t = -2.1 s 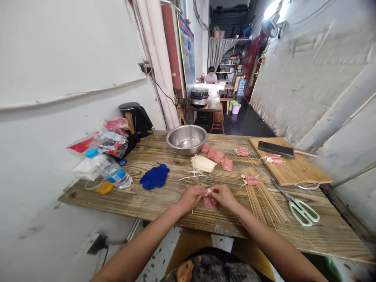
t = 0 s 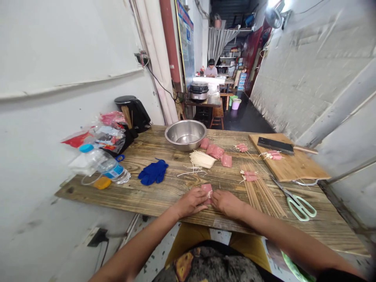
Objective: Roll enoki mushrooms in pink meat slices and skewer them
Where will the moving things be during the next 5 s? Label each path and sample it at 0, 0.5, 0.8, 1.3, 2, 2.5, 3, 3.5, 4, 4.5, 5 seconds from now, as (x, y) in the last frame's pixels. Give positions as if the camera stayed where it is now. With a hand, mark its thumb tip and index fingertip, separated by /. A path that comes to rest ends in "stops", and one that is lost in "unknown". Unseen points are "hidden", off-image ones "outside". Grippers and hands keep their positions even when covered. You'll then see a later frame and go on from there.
left hand: (208, 207)/(211, 199) (208, 200)/(211, 198) (209, 194)/(212, 195) (204, 191)/(208, 192) (208, 198)/(213, 195) (209, 196)/(212, 196) (208, 195)/(211, 194) (210, 193)/(207, 197) (208, 193)/(209, 193) (210, 191)/(206, 196) (210, 191)/(208, 190)
right hand: (213, 204)/(214, 204) (212, 196)/(211, 198) (213, 193)/(212, 196) (213, 191)/(211, 194) (213, 191)/(211, 193) (208, 196)/(207, 195) (206, 194)/(210, 196) (207, 194)/(208, 194) (208, 194)/(209, 193) stops

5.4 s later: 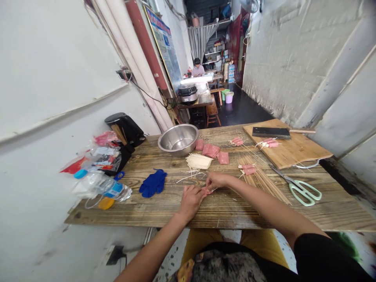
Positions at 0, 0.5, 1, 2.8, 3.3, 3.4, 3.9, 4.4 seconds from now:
skewer with meat-enoki rolls: (248, 169) (248, 169) (248, 169) (250, 168) (221, 191) (213, 201) (211, 198) (211, 196)
left hand: (207, 195)/(209, 192) (207, 191)/(208, 193) (206, 192)/(207, 191) (205, 189)/(211, 184) stops
right hand: (209, 192)/(208, 192) (207, 192)/(207, 191) (205, 191)/(206, 191) (259, 173)/(260, 177) (235, 197)/(232, 202) (228, 204)/(226, 211) (222, 204)/(221, 209) (221, 203)/(220, 207)

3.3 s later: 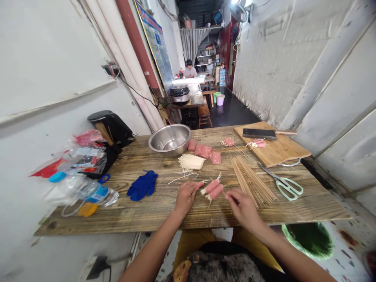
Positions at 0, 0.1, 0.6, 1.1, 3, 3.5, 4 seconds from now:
skewer with meat-enoki rolls: (214, 190) (207, 200) (204, 197) (204, 196) (205, 193) stops
left hand: (199, 187)/(203, 183) (199, 187)/(204, 183) (198, 187)/(204, 183) (198, 186)/(204, 183) (203, 193)/(205, 187) stops
right hand: (227, 194)/(225, 199) (220, 202)/(218, 209) (215, 202)/(213, 208) (213, 201)/(213, 206) (246, 180)/(247, 185) (253, 177)/(253, 182) (257, 178)/(254, 180)

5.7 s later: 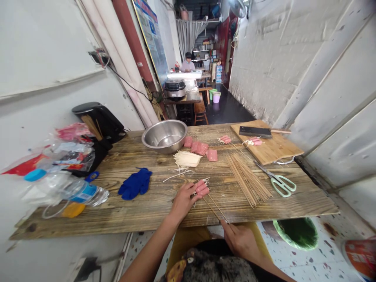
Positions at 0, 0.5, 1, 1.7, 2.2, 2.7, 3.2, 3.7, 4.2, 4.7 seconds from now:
bamboo skewer: (214, 211) (213, 211) (212, 210) (210, 209) (209, 207) (207, 205) (206, 204) (205, 202) (204, 200) (204, 198)
right hand: (227, 229)/(217, 221) (226, 228)/(219, 220) (227, 228)/(218, 220) (220, 223)/(216, 216) (218, 221)/(215, 217) (215, 219)/(213, 218) (212, 217)/(211, 218) (212, 215)/(209, 215) (211, 213)/(208, 212) (210, 209)/(208, 209)

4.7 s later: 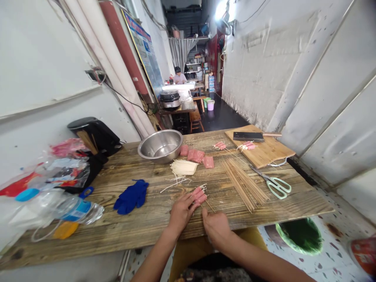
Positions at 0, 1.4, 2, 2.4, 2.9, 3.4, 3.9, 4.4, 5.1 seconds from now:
pink meat slice: (196, 191) (222, 142) stops
skewer with meat-enoki rolls: (200, 197) (225, 145) stops
pink meat slice: (209, 161) (209, 161) (209, 161) (209, 161) (209, 161) (208, 161) (207, 162) (204, 190) (204, 191)
left hand: (199, 204)/(199, 196) (184, 199)/(184, 192) (185, 199)/(186, 192) (183, 186)/(188, 180) (191, 174)/(193, 171) (192, 177)/(195, 171) (178, 196)/(181, 187) (178, 197)/(183, 188) (181, 197)/(185, 189)
right hand: (209, 217)/(207, 217) (240, 160)/(240, 164) (240, 182)/(242, 185) (249, 180)/(249, 186) (247, 180)/(249, 185) (213, 168)/(211, 167) (209, 162)/(209, 165) (195, 174)/(196, 174) (193, 172)/(194, 174)

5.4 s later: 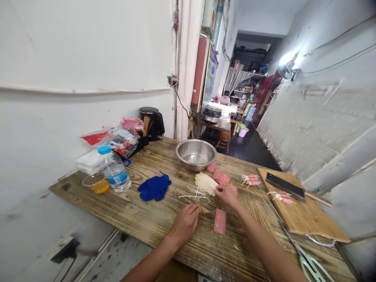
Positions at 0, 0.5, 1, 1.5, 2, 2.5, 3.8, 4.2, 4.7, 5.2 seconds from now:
small bunch of enoki mushrooms: (209, 191) (210, 195) (213, 205) (219, 206) (217, 208) (217, 202) (224, 208) (222, 214) (222, 221) hidden
left hand: (196, 215)/(203, 209) (204, 203)/(210, 197) (215, 206)/(211, 215) (221, 208)/(215, 219) (216, 209)/(210, 217) (211, 200)/(207, 206) (223, 209)/(226, 213) (224, 215)/(219, 223) (224, 221)/(223, 220) (221, 225)/(222, 228)
right hand: (217, 191)/(217, 196) (215, 199)/(216, 203) (220, 206)/(221, 208) (226, 206)/(226, 207) (219, 213)/(220, 209) unknown

